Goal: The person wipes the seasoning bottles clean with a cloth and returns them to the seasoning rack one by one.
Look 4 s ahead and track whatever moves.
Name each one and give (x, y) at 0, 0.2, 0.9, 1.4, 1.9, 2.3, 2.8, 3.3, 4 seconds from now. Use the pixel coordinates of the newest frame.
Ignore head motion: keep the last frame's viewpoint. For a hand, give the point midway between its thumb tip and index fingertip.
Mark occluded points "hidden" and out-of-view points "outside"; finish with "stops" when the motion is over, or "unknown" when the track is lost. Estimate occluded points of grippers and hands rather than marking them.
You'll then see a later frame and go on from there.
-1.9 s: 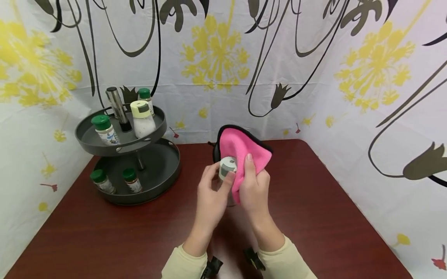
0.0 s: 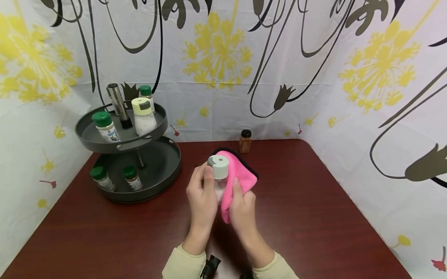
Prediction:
glass shaker with pale green lid: (219, 177) (226, 179) (219, 177) (217, 176) (218, 174) (218, 176) (212, 174) stops
pink cloth with black trim: (236, 175) (244, 157) (237, 157) (236, 173) (237, 168) (236, 156) (233, 173) (233, 172) (231, 177)
left hand: (220, 165) (225, 166) (220, 165) (218, 164) (218, 161) (218, 162) (210, 159) (207, 159) (206, 160)
right hand: (237, 190) (246, 176) (238, 171) (235, 184) (235, 186) (238, 168) (231, 184) (230, 184) (228, 190)

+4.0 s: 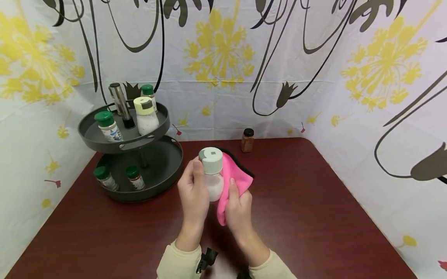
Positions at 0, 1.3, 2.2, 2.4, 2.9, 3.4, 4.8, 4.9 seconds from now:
pink cloth with black trim: (234, 176) (235, 166) (235, 163) (234, 156) (233, 170) (231, 170) (235, 168) (235, 170)
left hand: (209, 159) (217, 163) (223, 166) (224, 166) (219, 164) (216, 162) (221, 166) (222, 166)
right hand: (231, 189) (235, 174) (236, 169) (237, 165) (234, 176) (230, 183) (234, 181) (234, 182)

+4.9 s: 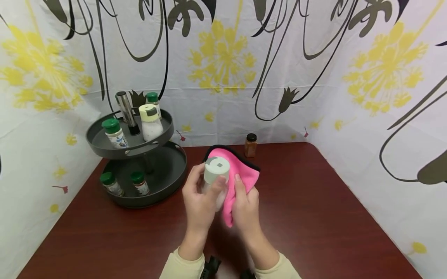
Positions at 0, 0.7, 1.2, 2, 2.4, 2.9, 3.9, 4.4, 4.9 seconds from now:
glass shaker with pale green lid: (217, 181) (219, 181) (219, 181) (220, 181) (220, 183) (222, 185) (226, 182) (223, 180) (221, 179)
pink cloth with black trim: (237, 174) (239, 175) (240, 168) (240, 173) (240, 177) (242, 177) (245, 163) (244, 167) (242, 176)
left hand: (224, 169) (226, 169) (227, 170) (227, 172) (228, 173) (231, 175) (234, 170) (233, 167) (231, 167)
right hand: (237, 186) (238, 188) (240, 181) (240, 185) (239, 191) (241, 186) (247, 174) (245, 176) (243, 183)

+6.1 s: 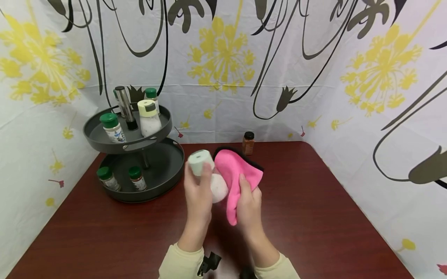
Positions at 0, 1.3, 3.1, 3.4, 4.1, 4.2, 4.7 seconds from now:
pink cloth with black trim: (236, 176) (236, 196) (232, 199) (242, 179) (238, 178) (233, 189) (239, 176)
left hand: (212, 160) (213, 166) (207, 168) (208, 165) (210, 158) stops
right hand: (241, 177) (243, 175) (236, 175) (249, 159) (242, 160) (236, 166) (243, 156)

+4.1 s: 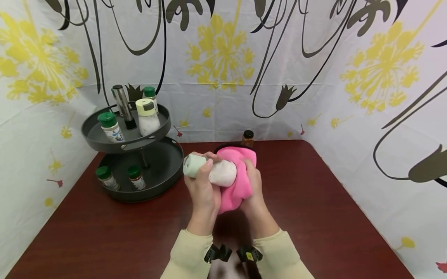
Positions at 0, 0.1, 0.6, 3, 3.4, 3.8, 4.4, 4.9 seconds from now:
glass shaker with pale green lid: (210, 170) (207, 168) (209, 168) (217, 179) (214, 178) (206, 176) (207, 179) (213, 182)
pink cloth with black trim: (237, 177) (232, 189) (238, 175) (237, 200) (247, 174) (234, 187) (237, 176) (241, 173)
left hand: (209, 158) (207, 157) (209, 156) (220, 168) (217, 166) (210, 165) (213, 167) (221, 171)
right hand: (241, 159) (236, 165) (242, 155) (239, 168) (249, 160) (233, 169) (241, 165) (245, 164)

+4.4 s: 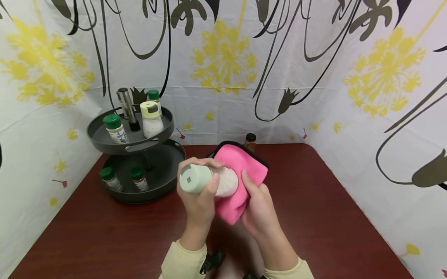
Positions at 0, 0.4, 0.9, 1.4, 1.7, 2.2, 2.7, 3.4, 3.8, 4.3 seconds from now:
glass shaker with pale green lid: (209, 180) (215, 184) (204, 177) (220, 185) (230, 189) (206, 175) (179, 156) (170, 162) (172, 156) (169, 164)
pink cloth with black trim: (239, 177) (243, 175) (253, 173) (224, 169) (233, 164) (242, 179) (259, 182) (258, 185) (277, 181) (273, 185)
left hand: (216, 169) (223, 173) (218, 168) (237, 184) (242, 183) (219, 165) (183, 143) (174, 151) (183, 149) (206, 158)
right hand: (243, 167) (247, 166) (262, 171) (226, 171) (235, 168) (247, 174) (273, 172) (271, 175) (295, 168) (288, 182)

